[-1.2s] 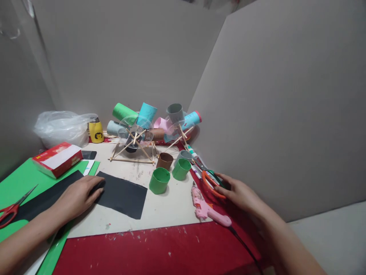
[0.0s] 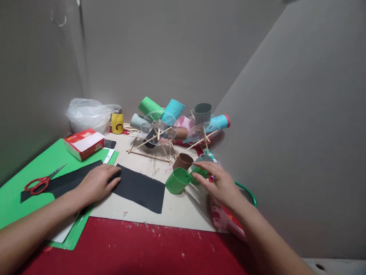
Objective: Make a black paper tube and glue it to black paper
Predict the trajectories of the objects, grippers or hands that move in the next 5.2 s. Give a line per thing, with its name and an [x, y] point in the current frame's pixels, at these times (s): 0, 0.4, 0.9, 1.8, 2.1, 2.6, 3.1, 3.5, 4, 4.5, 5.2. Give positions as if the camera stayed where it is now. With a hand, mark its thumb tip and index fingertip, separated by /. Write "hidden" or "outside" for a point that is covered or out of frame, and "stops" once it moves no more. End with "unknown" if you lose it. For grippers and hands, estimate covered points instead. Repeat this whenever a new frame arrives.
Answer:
black paper rectangle: [139, 189] [139, 189] [139, 189] [139, 189] [139, 190] [138, 184] [137, 186] [141, 195] [144, 196] [148, 194] [147, 194]
short green paper tube: [178, 180] [179, 180] [174, 171] stops
left hand: [119, 177]/[122, 172] [121, 180]/[123, 177] [122, 179]/[122, 179] [121, 178]/[121, 174] [123, 183]/[124, 181] [132, 200]/[135, 191] [135, 200]/[139, 194] [135, 222]/[138, 221] [139, 219]/[136, 225] [134, 211]/[133, 222] [124, 208]/[122, 218]
right hand: [193, 173]/[191, 165] [183, 167]/[181, 170] [181, 158]/[179, 159] [198, 175]/[197, 172] [164, 214]/[158, 199] [165, 204]/[156, 199] [165, 204]/[158, 203] [164, 216]/[158, 216] [158, 215]/[159, 227] [160, 210]/[158, 223] [159, 212]/[160, 224]

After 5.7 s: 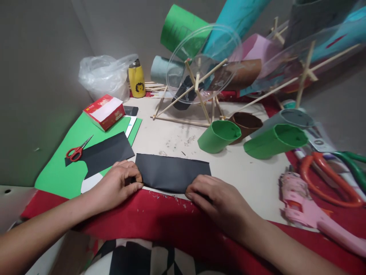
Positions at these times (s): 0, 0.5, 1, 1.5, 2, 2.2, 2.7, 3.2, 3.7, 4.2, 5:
black paper rectangle: [173, 173] [171, 171] [170, 171] [169, 169] [170, 167] [169, 167] [169, 168] [170, 166] [171, 167] [172, 169] [174, 170]
left hand: [143, 183]/[140, 188] [173, 188]/[169, 193] [170, 186]/[166, 192] [186, 191]/[184, 196] [183, 186]/[182, 193] [183, 185]/[182, 192] [183, 184]/[181, 191] [184, 186]/[179, 192] [174, 182]/[170, 190] [170, 180]/[167, 189] [170, 180]/[167, 188]
right hand: [190, 190]/[192, 201] [196, 190]/[193, 194] [205, 194]/[207, 202] [205, 191]/[207, 203] [207, 190]/[210, 198] [207, 189]/[211, 197] [214, 189]/[218, 194] [203, 206]/[189, 197] [199, 204]/[188, 194] [199, 200]/[194, 194] [207, 199]/[196, 195]

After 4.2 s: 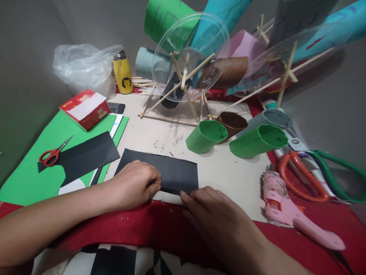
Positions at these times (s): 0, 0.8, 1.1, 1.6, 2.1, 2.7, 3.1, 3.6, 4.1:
left hand: [156, 184]/[152, 194] [156, 184]/[153, 194] [158, 186]/[153, 195] [143, 185]/[138, 195] [147, 186]/[148, 195] [142, 186]/[141, 194] [132, 187]/[129, 197] [133, 189]/[132, 196] [143, 186]/[142, 195]
right hand: [185, 204]/[180, 197] [192, 204]/[182, 199] [180, 205]/[165, 194] [182, 202]/[161, 191] [182, 201]/[162, 191] [182, 202]/[163, 192] [180, 202]/[163, 193] [178, 202]/[162, 192] [174, 198]/[163, 192]

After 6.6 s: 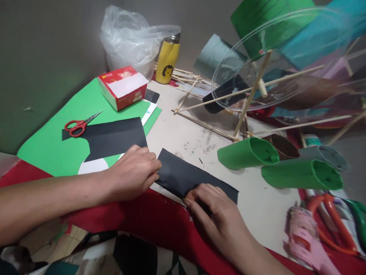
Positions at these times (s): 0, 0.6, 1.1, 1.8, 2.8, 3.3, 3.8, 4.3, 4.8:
black paper rectangle: [194, 183] [196, 181] [195, 182] [198, 182] [199, 180] stops
left hand: [157, 175]/[149, 179] [167, 197]/[177, 197] [156, 196]/[175, 190] [159, 187]/[180, 184] [163, 180]/[159, 188] [158, 177]/[156, 182] [152, 174]/[168, 176] [163, 184]/[161, 188] [160, 186]/[158, 197]
right hand: [189, 197]/[190, 209] [189, 196]/[193, 203] [208, 197]/[208, 199] [208, 216]/[195, 194] [191, 194]/[194, 201] [195, 193]/[188, 191] [201, 206]/[177, 191] stops

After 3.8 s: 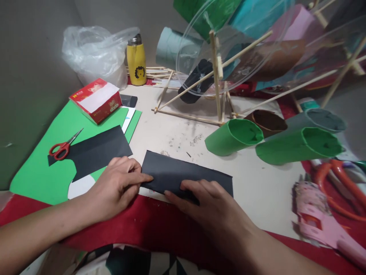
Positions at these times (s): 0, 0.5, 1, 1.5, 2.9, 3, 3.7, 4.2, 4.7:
black paper rectangle: [186, 176] [188, 176] [188, 177] [187, 181] [188, 180] [188, 180] [194, 181] [192, 188] [179, 195]
left hand: [137, 182]/[153, 180] [150, 190]/[150, 194] [146, 192]/[148, 204] [148, 193]/[145, 199] [138, 208]/[145, 200] [144, 205]/[147, 192] unknown
right hand: [195, 203]/[167, 193] [195, 200]/[168, 192] [195, 200]/[168, 191] [189, 199]/[166, 192] [181, 201]/[161, 191] [181, 201]/[161, 191] [183, 202]/[164, 194] [182, 205]/[164, 195] [181, 224]/[160, 211]

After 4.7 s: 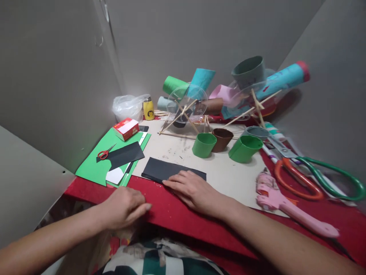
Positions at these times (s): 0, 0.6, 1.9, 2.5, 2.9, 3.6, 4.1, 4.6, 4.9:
left hand: [150, 207]/[147, 211] [161, 176]/[167, 173] [155, 198]/[159, 176] [151, 195]/[149, 172] [161, 202]/[166, 177] [162, 161]/[163, 158] [171, 161]/[169, 161] [173, 159]/[172, 161] [177, 165]/[177, 166]
right hand: [175, 189]/[163, 184] [200, 167]/[192, 160] [204, 203]/[200, 177] [193, 205]/[192, 176] [182, 201]/[174, 176] [194, 171]/[189, 163] [195, 163]/[193, 163] [189, 164]/[187, 165] [187, 163]/[186, 168]

